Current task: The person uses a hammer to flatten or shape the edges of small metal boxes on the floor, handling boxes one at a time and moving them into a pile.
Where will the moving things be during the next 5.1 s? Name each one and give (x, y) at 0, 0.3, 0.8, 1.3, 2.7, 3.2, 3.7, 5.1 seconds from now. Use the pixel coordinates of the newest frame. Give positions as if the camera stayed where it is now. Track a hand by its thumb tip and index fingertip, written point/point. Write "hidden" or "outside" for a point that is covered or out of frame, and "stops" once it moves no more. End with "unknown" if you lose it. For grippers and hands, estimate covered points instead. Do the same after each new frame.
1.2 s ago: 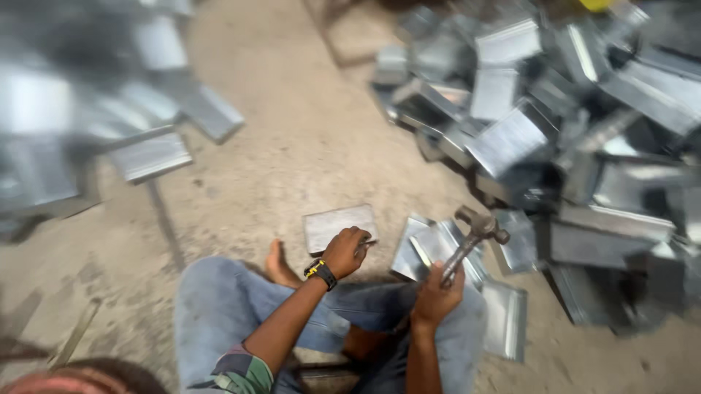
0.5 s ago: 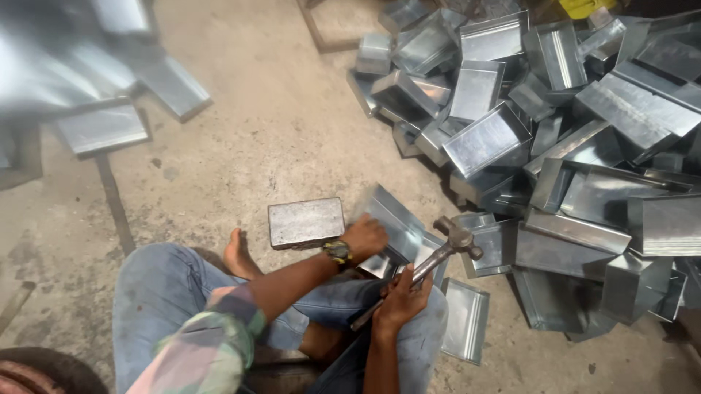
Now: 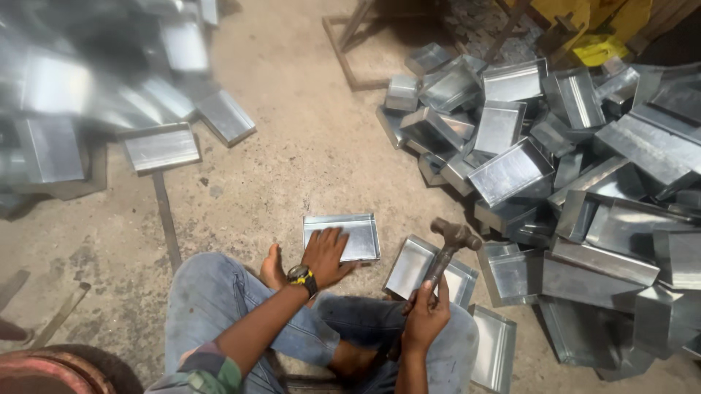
hammer: (444, 258) (449, 256) (403, 238) (397, 235) (434, 244) (399, 240) (524, 255) (409, 257)
shallow sheet-metal box: (342, 238) (334, 214) (333, 229) (333, 237) (331, 231) (334, 243) (325, 229) (343, 229)
left hand: (351, 259)/(340, 236) (344, 214)/(327, 189) (344, 230)/(330, 198) (339, 236)/(329, 212) (346, 241)/(339, 201) (339, 227)/(337, 215) (332, 237)/(331, 218) (317, 241)/(309, 223)
right hand: (426, 280)/(435, 268) (418, 282)/(435, 262) (397, 273)/(412, 256) (389, 262)/(402, 247) (408, 276)/(430, 259) (394, 274)/(409, 259) (445, 276)/(483, 253) (374, 270)/(386, 258)

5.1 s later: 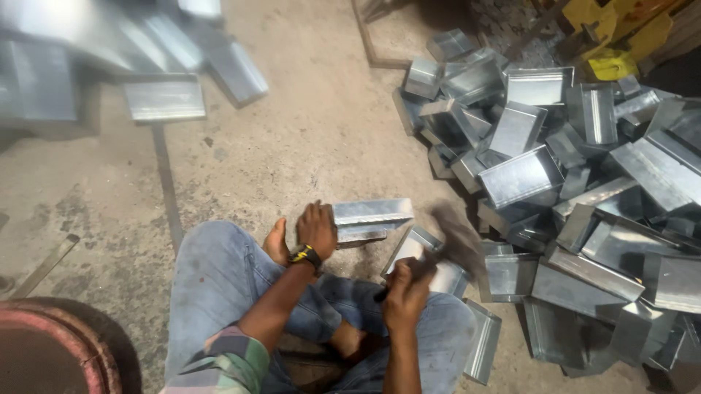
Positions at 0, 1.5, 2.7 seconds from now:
hammer: (438, 254) (447, 232) (401, 237)
shallow sheet-metal box: (364, 216) (358, 204) (341, 217)
left hand: (332, 223)/(326, 204) (329, 207)/(323, 185) (346, 213)/(349, 205)
right hand: (401, 262)/(413, 251) (434, 268)/(454, 251) (393, 269)/(405, 253)

